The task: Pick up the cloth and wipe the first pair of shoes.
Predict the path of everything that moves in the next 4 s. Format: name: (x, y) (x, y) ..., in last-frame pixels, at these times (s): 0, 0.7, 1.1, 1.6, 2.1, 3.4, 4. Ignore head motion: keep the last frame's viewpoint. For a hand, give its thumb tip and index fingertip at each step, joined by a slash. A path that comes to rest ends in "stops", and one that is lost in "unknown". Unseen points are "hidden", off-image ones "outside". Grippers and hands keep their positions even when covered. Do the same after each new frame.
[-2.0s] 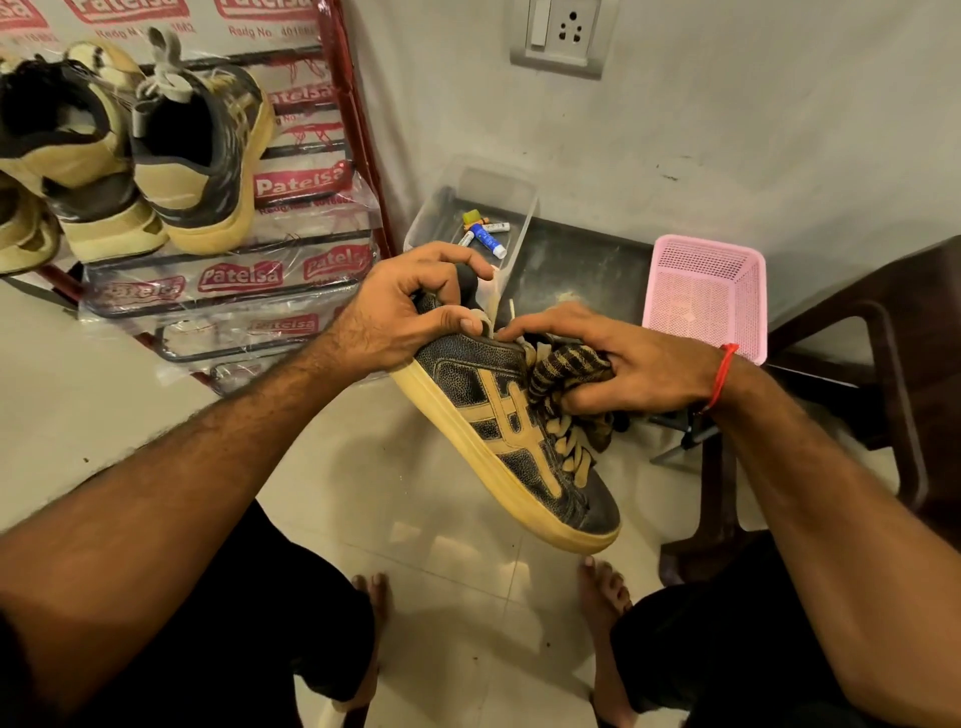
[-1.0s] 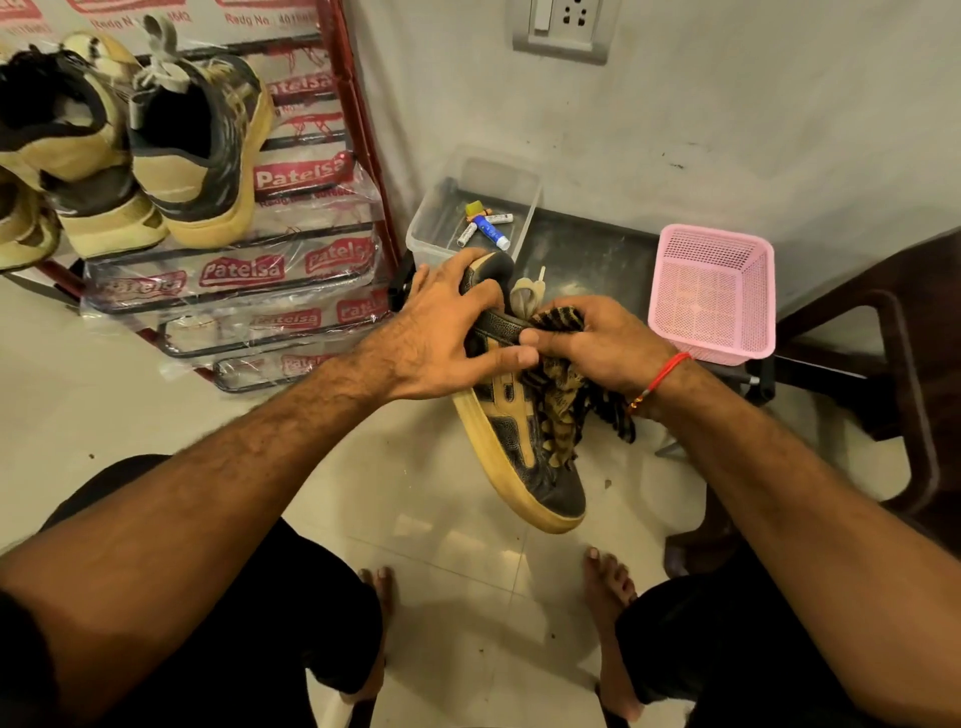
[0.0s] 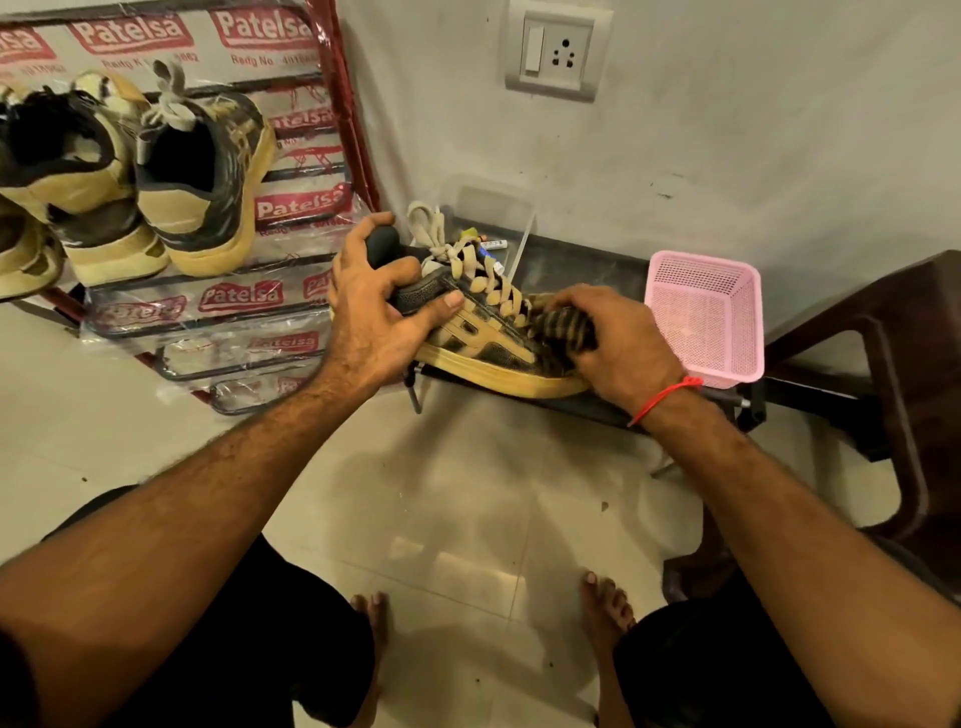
grey sneaker with tan stripes: (468, 327) (462, 307) (477, 327) (495, 415) (504, 406) (541, 296) (530, 302)
black and tan checked cloth: (565, 327) (563, 318) (581, 323) (551, 371) (558, 347) (606, 319) (631, 260)
left hand: (461, 299)/(432, 295) (444, 274)/(411, 276) (452, 292)/(417, 297) (489, 376)/(476, 363) (486, 358)/(480, 339) (499, 375)/(463, 251) (499, 364)/(470, 234)
right hand: (573, 346)/(557, 303) (559, 347)/(543, 300) (568, 348)/(543, 298) (524, 391)/(510, 326) (513, 349)/(531, 318) (586, 279)/(615, 263) (577, 265)/(620, 220)

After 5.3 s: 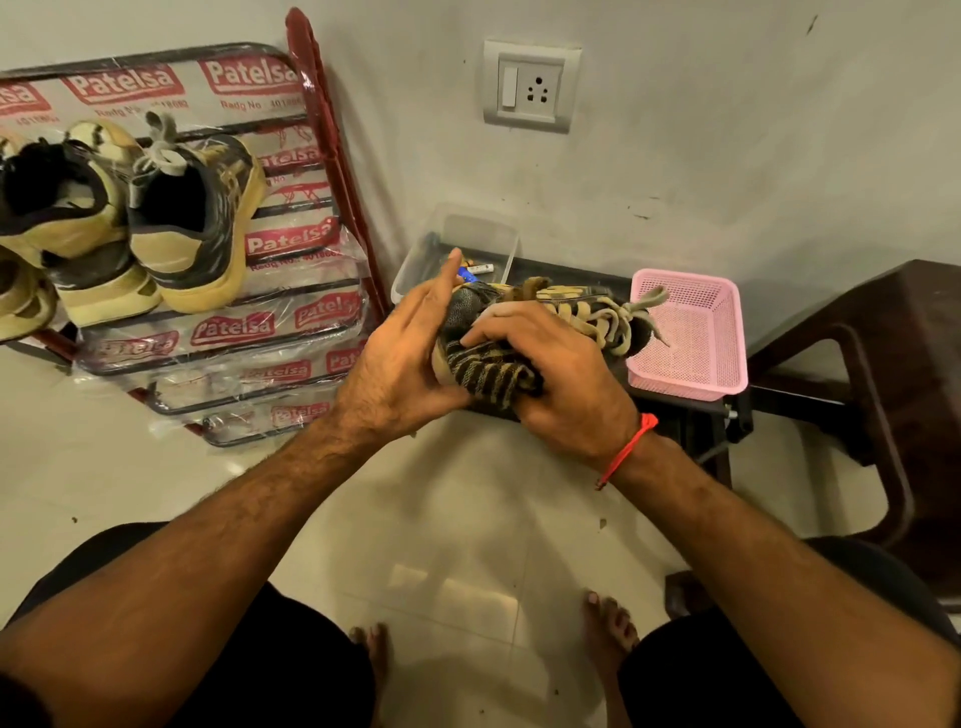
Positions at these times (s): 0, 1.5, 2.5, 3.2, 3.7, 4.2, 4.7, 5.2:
grey sneaker with tan stripes: (568, 315) (577, 290) (518, 283) (566, 307) (506, 351) (477, 354) (491, 326) (496, 329)
black and tan checked cloth: (493, 371) (509, 336) (500, 348) (498, 348) (546, 316) (511, 332) (541, 319) (550, 322)
left hand: (488, 383)/(448, 260) (472, 346)/(447, 269) (454, 313)/(414, 272) (461, 329)/(435, 292) (478, 346)/(447, 312) (465, 341)/(439, 311) (459, 325)/(433, 297) (451, 319)/(427, 293)
right hand: (484, 375)/(465, 340) (518, 354)/(496, 311) (525, 356)/(507, 301) (502, 356)/(483, 308) (549, 342)/(546, 293) (511, 345)/(501, 305) (541, 313)/(546, 287) (542, 322)/(548, 300)

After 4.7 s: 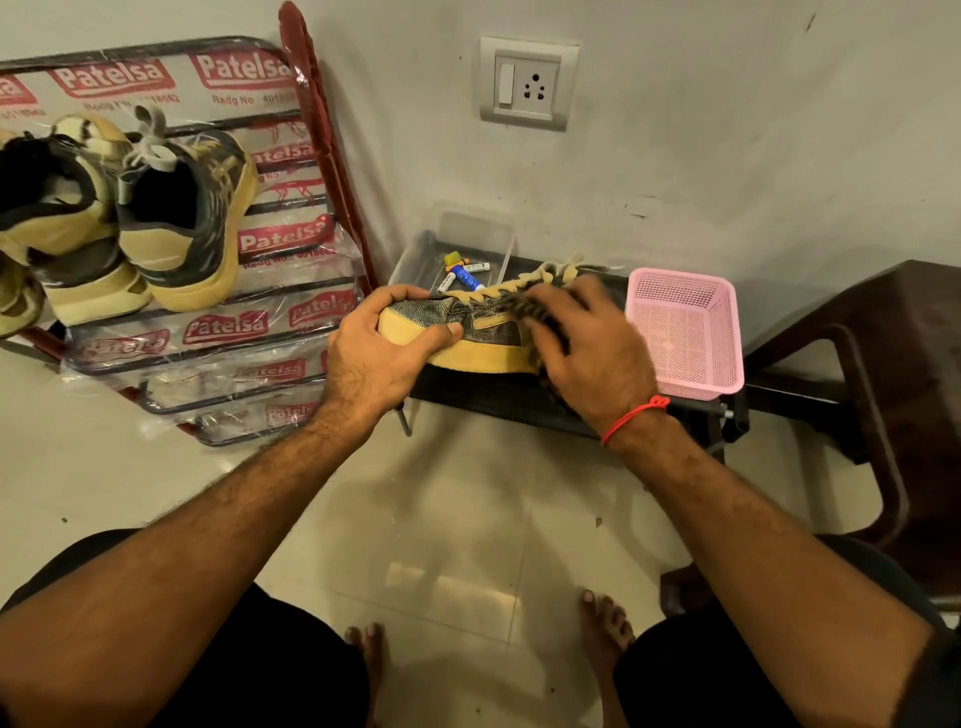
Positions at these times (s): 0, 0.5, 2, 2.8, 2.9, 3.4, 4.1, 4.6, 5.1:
grey sneaker with tan stripes: (488, 326) (493, 328) (448, 330) (445, 415) (441, 360) (470, 407) (441, 388) (432, 405) (424, 389)
black and tan checked cloth: (538, 318) (547, 321) (561, 405) (448, 388) (443, 405) (499, 342) (474, 356) (454, 379) (443, 442)
left hand: (455, 324)/(429, 296) (447, 319)/(422, 292) (421, 280)/(337, 230) (406, 282)/(389, 250) (401, 273)/(384, 243) (445, 293)/(443, 263) (417, 276)/(396, 239) (413, 275)/(391, 243) (404, 284)/(384, 253)
right hand: (538, 313)/(543, 286) (539, 321)/(545, 299) (513, 351)/(531, 328) (444, 401)/(439, 365) (436, 411)/(430, 377) (496, 325)/(494, 287) (478, 357)/(468, 319) (452, 374)/(445, 343) (432, 450)/(416, 426)

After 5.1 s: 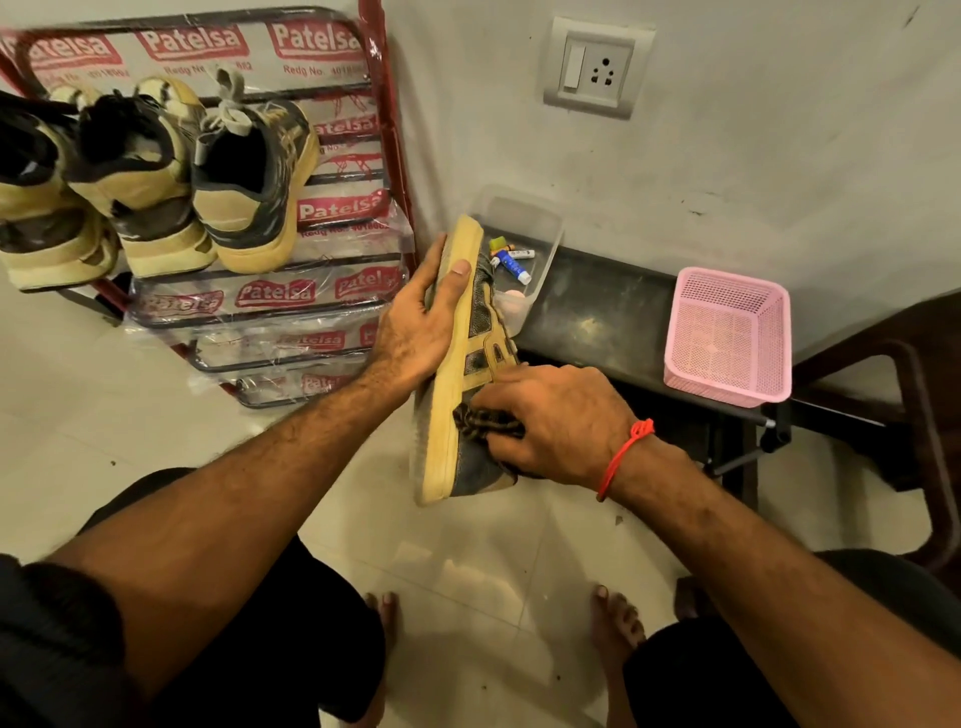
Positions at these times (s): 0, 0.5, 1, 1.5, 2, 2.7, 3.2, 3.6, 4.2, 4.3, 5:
grey sneaker with tan stripes: (468, 368) (473, 373) (454, 332) (462, 340) (462, 382) (484, 382) (493, 408) (481, 377) (444, 320) (451, 326) (432, 229)
black and tan checked cloth: (486, 420) (528, 377) (571, 395) (575, 350) (480, 316) (595, 274) (541, 278) (525, 316) (570, 438) (563, 451) (491, 356)
left hand: (459, 263)/(441, 231) (457, 263)/(453, 251) (388, 249)/(451, 269) (404, 259)/(473, 273) (421, 255)/(491, 288) (451, 269)/(512, 316) (484, 288)/(536, 323) (473, 253)/(493, 270) (371, 202)/(454, 230) (384, 201)/(459, 237) (388, 249)/(379, 158)
right hand: (476, 427)/(460, 403) (521, 382)/(506, 361) (544, 356)/(530, 347) (569, 299)/(563, 259) (477, 365)/(481, 313) (588, 278)/(586, 244) (563, 304)/(549, 266) (535, 343)/(518, 294) (501, 392)/(520, 388) (499, 389)/(520, 398) (469, 304)/(492, 314)

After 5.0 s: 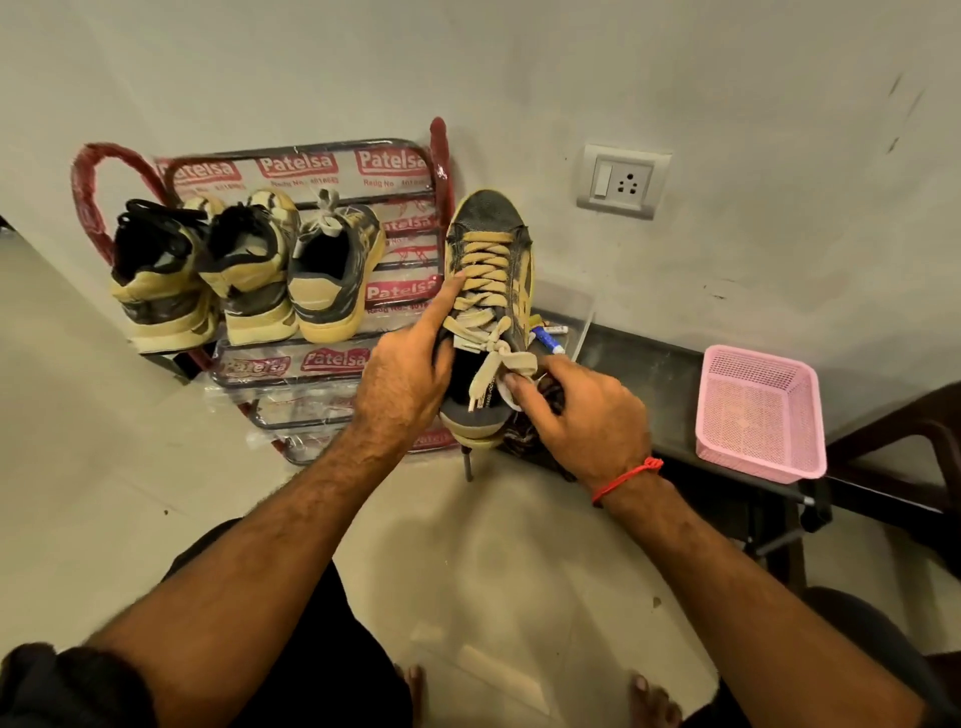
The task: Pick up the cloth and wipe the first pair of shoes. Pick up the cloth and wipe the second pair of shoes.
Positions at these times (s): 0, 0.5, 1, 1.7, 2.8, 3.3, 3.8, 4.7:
grey sneaker with tan stripes: (486, 312) (396, 255) (412, 249) (402, 262) stops
black and tan checked cloth: (533, 420) (564, 370) (561, 343) (546, 372) (499, 423) (485, 410) (520, 407) (540, 384)
left hand: (448, 328)/(448, 258) (360, 241)/(365, 194) (393, 229)/(382, 199) (543, 382)/(537, 360) (472, 321)/(514, 348) (452, 345)/(457, 346) (520, 381)/(527, 382) (331, 234)/(321, 261)
right hand: (515, 374)/(534, 384) (574, 334)/(568, 320) (562, 345)/(567, 312) (578, 337)/(532, 341) (509, 401)/(490, 372) (539, 360)/(521, 367) (561, 339)/(568, 343) (560, 348)/(546, 338)

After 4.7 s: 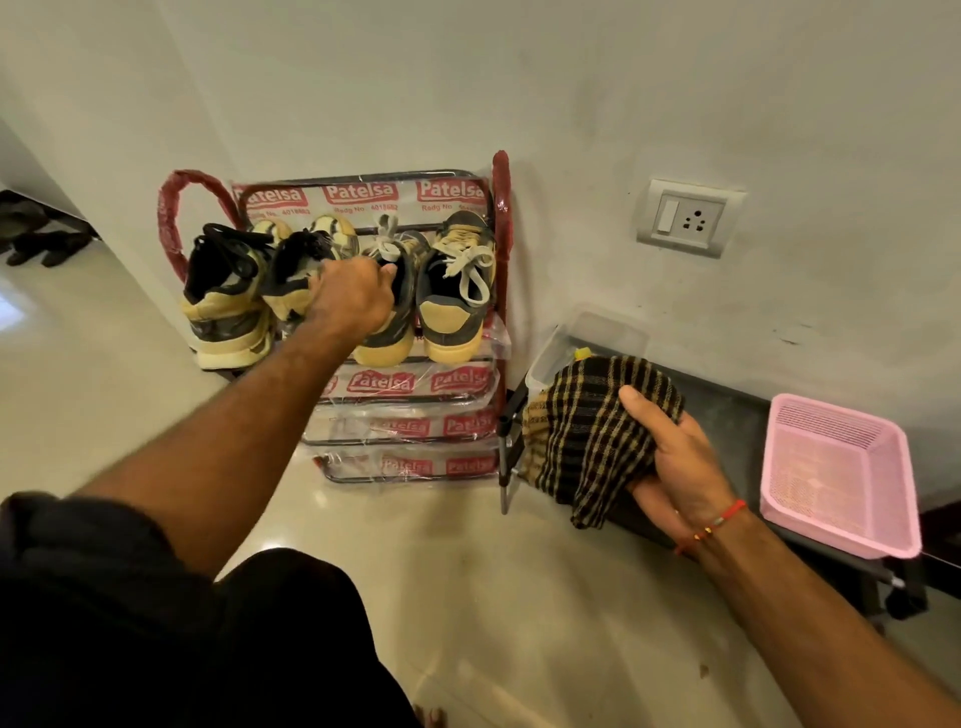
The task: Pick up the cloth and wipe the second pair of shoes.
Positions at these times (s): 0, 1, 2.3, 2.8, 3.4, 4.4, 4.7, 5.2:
grey sneaker with tan stripes: (390, 300) (359, 286) (628, 462) (609, 471) (613, 480) (604, 478) (603, 480) (614, 481)
black and tan checked cloth: (598, 432) (595, 435) (575, 482) (586, 476) (693, 460) (636, 498) (627, 501) (707, 473)
left hand: (391, 263)/(378, 288) (320, 218)/(328, 238) (574, 408)/(580, 435) (584, 412)/(590, 432) (590, 417)/(592, 436) (579, 409)/(590, 431) (585, 413)/(587, 435) (589, 423)/(589, 424)
right hand: (622, 395)/(606, 382) (622, 398)/(602, 384) (566, 514)/(573, 459) (609, 494)/(600, 447) (681, 456)/(678, 422) (676, 457)/(668, 424) (644, 479)/(632, 441) (692, 465)/(672, 433)

